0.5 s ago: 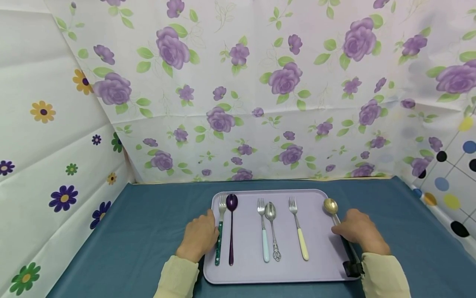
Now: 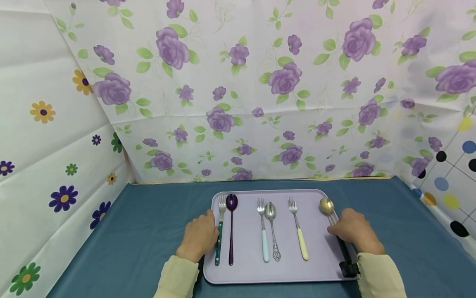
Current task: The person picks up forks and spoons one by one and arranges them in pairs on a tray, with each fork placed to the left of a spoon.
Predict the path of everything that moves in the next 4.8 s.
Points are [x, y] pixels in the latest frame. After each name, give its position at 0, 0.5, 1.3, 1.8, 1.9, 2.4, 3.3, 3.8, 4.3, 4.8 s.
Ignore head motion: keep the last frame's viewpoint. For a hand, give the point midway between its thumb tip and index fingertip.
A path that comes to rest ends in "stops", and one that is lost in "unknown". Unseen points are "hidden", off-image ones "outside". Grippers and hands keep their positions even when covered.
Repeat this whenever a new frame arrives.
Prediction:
gold spoon with dark handle: [337, 229] [332, 229] [325, 228] [320, 228] [320, 227] [316, 227] [311, 227] stops
right hand: [331, 228] [327, 228] [320, 230] [316, 229] [315, 229] [310, 229] [306, 229] stops

